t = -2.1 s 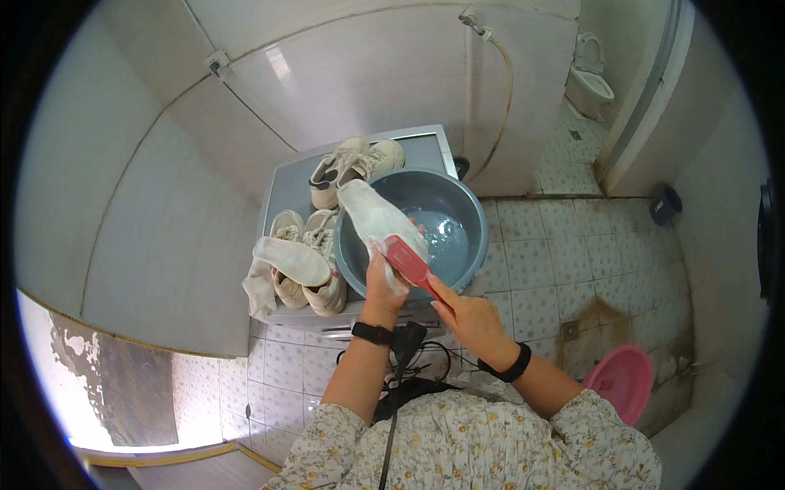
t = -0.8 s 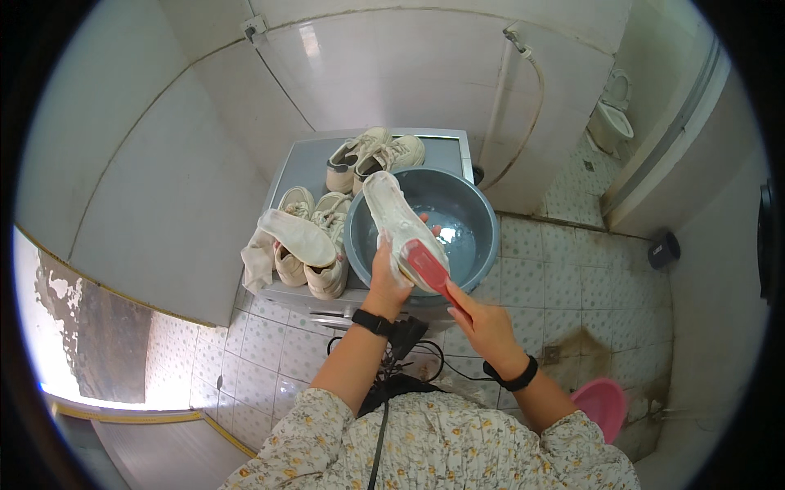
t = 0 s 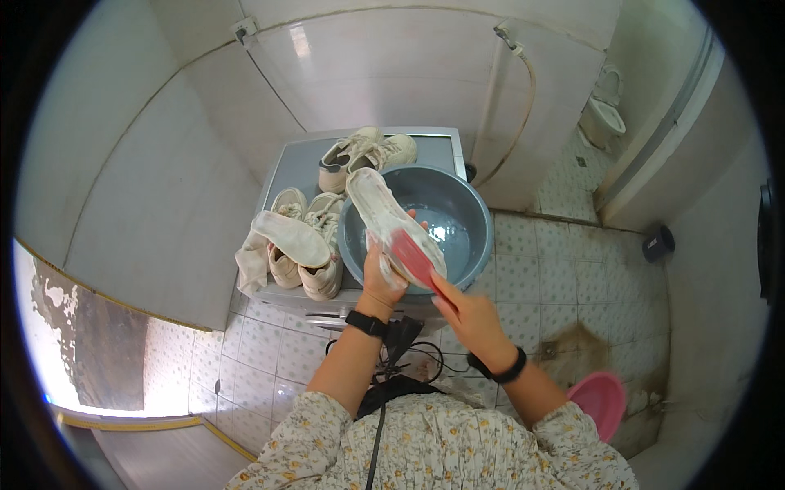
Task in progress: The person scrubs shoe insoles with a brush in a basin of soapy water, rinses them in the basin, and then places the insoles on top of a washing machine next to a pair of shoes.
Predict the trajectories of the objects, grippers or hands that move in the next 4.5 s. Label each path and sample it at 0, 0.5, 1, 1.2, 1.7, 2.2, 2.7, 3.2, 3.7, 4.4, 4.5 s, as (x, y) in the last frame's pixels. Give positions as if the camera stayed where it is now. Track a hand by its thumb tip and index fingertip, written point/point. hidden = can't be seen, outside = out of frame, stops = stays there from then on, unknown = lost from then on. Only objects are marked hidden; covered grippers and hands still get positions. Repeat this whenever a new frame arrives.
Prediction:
red scrub brush: (423, 269) (430, 272) (420, 252) (419, 267) (432, 275) (414, 254) (399, 241) (394, 247) (427, 262) (398, 249) (410, 257)
left hand: (374, 228)/(395, 208) (372, 227)/(404, 210) (368, 229)/(410, 215) (363, 229)/(405, 213) (365, 226)/(409, 208) (364, 229)/(405, 214) (365, 230)/(395, 212) (351, 232)/(379, 211) (352, 233)/(383, 212) (359, 231)/(390, 212) (359, 232)/(390, 212)
right hand: (437, 301)/(435, 271) (446, 303)/(443, 275) (440, 289)/(437, 260) (435, 302)/(433, 270) (454, 308)/(449, 278) (436, 287)/(431, 258) (428, 280)/(421, 252) (428, 280)/(416, 252) (445, 287)/(433, 261) (426, 278)/(414, 250) (434, 283)/(422, 257)

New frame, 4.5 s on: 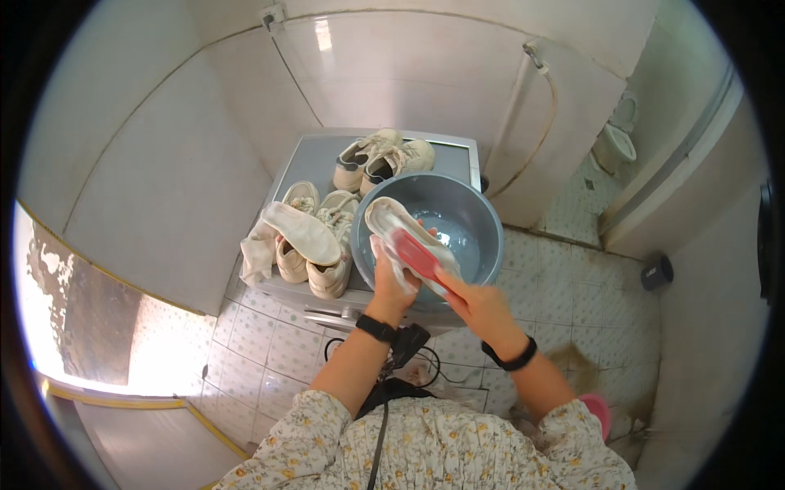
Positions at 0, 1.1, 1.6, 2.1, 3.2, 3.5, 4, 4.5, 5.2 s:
red scrub brush: (424, 265) (399, 239) (426, 262) (430, 266) (436, 274) (414, 256) (444, 278) (431, 267) (440, 280)
right hand: (444, 294)/(436, 266) (429, 277)/(422, 250) (441, 289)/(434, 264) (446, 298)/(440, 272) (451, 302)/(444, 277) (442, 294)/(435, 267) (460, 305)/(454, 280) (451, 302)/(443, 276) (455, 309)/(449, 284)

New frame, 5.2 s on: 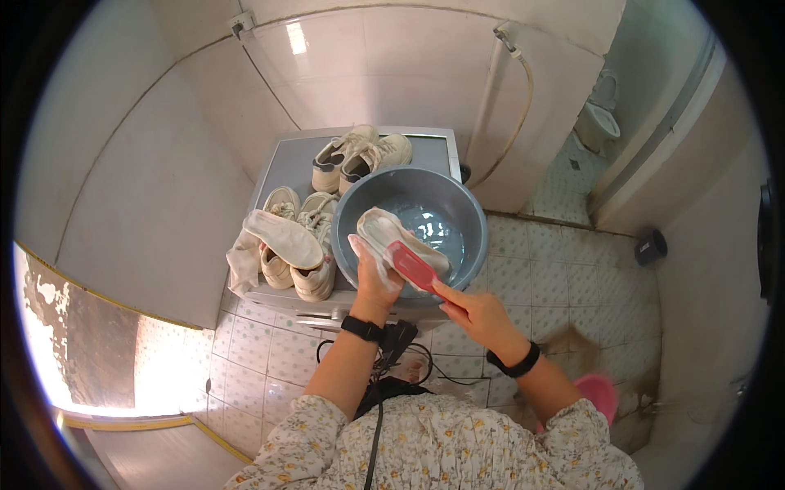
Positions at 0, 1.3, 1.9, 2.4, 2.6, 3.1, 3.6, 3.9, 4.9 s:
white and yellow insole: (397, 241) (399, 247) (395, 247) (393, 245) (404, 246) (404, 243) (376, 219) (392, 214) (390, 209)
red scrub brush: (422, 274) (429, 259) (401, 247) (424, 269) (401, 246) (404, 245) (428, 279) (420, 257) (421, 268)
left hand: (353, 233)/(390, 220) (353, 231)/(387, 212) (349, 232)/(379, 211) (347, 232)/(376, 212) (352, 231)/(380, 212) (352, 226)/(374, 211) (340, 214)/(333, 201) (382, 233)/(378, 216) (396, 245)/(382, 214)
right hand: (440, 302)/(432, 277) (447, 292)/(438, 266) (429, 283)/(419, 256) (443, 302)/(435, 275) (429, 286)/(421, 259) (429, 281)/(424, 253) (443, 311)/(439, 290) (430, 286)/(423, 267) (419, 290)/(431, 267)

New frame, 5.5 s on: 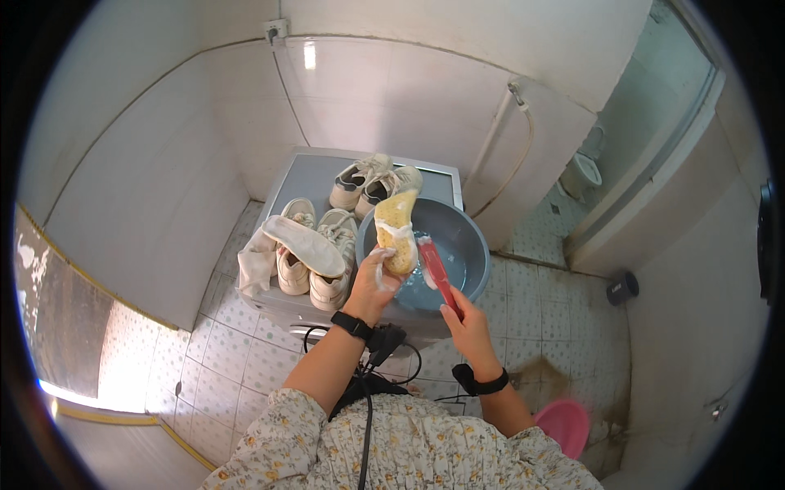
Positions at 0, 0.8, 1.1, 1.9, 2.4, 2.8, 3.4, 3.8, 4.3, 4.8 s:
white and yellow insole: (396, 230) (410, 242) (418, 245) (421, 244) (422, 246) (420, 250) (413, 250) (409, 248) (417, 247) (425, 234)
red scrub brush: (438, 274) (447, 257) (457, 279) (452, 286) (446, 249) (444, 251) (448, 281) (444, 274) (454, 273) (459, 285)
left hand: (394, 253)/(397, 232) (420, 269)/(416, 244) (421, 263)/(419, 239) (427, 273)/(421, 243) (432, 278)/(428, 244) (429, 279)/(427, 244) (422, 272)/(415, 239) (417, 268)/(408, 239) (420, 261)/(424, 249) (431, 245)/(438, 238)
right hand: (446, 307)/(452, 287) (457, 287)/(459, 266) (464, 305)/(467, 283) (462, 309)/(466, 286) (459, 285)/(464, 260) (456, 290)/(463, 264) (457, 308)/(462, 284) (453, 307)/(458, 284) (457, 307)/(467, 283) (464, 318)/(475, 292)

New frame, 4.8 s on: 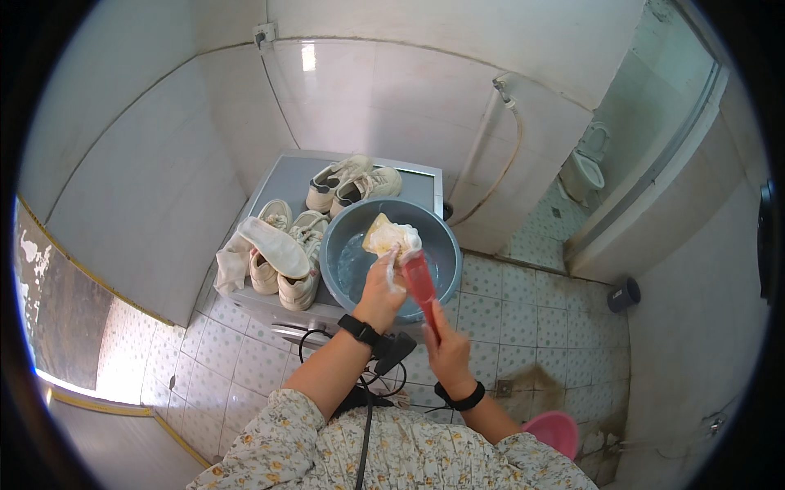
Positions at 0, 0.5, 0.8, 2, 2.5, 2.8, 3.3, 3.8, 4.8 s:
white and yellow insole: (391, 236) (392, 247) (380, 243) (371, 241) (377, 246) (376, 239) (364, 233) (369, 238) (358, 245)
red scrub brush: (422, 292) (439, 263) (428, 292) (394, 283) (411, 306) (400, 286) (393, 302) (405, 313) (389, 294)
left hand: (397, 248)/(405, 241) (410, 261)/(413, 252) (388, 250)/(400, 243) (358, 247)/(385, 245) (360, 248)/(391, 242) (361, 247)/(387, 245) (372, 254)/(377, 247) (374, 253)/(363, 235) (360, 250)/(381, 251)
right hand: (427, 326)/(439, 299) (439, 304)/(451, 276) (433, 333)/(440, 303) (413, 323)/(413, 295) (421, 333)/(424, 305) (415, 322)/(416, 295) (410, 335)/(409, 306) (420, 345)/(418, 318) (415, 325)/(408, 304)

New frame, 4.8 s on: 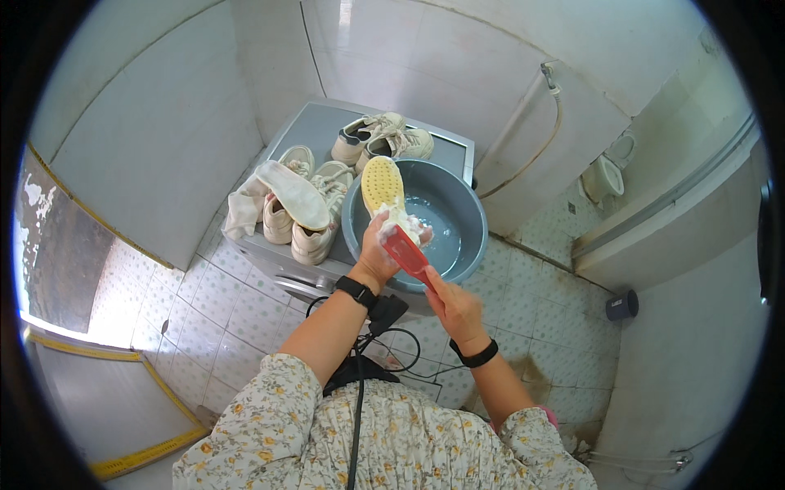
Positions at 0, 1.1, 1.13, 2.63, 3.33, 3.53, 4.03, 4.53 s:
white and yellow insole: (386, 203) (401, 210) (401, 211) (395, 207) (382, 192) (403, 194) (408, 202) (413, 220)
red scrub brush: (412, 260) (437, 254) (437, 242) (427, 266) (426, 229) (428, 235) (440, 241) (447, 243)
left hand: (387, 209)/(409, 213) (401, 215)/(406, 202) (400, 216)/(405, 203) (387, 211)/(394, 200) (392, 215)/(396, 205) (404, 215)/(408, 205) (392, 211)/(406, 203) (394, 212)/(417, 205)
right hand: (433, 297)/(431, 273) (440, 291)/(449, 262) (440, 281)/(449, 253) (429, 297)/(439, 269) (432, 270)/(443, 243) (434, 276)/(444, 248) (446, 283)/(457, 253) (455, 283)/(463, 253)

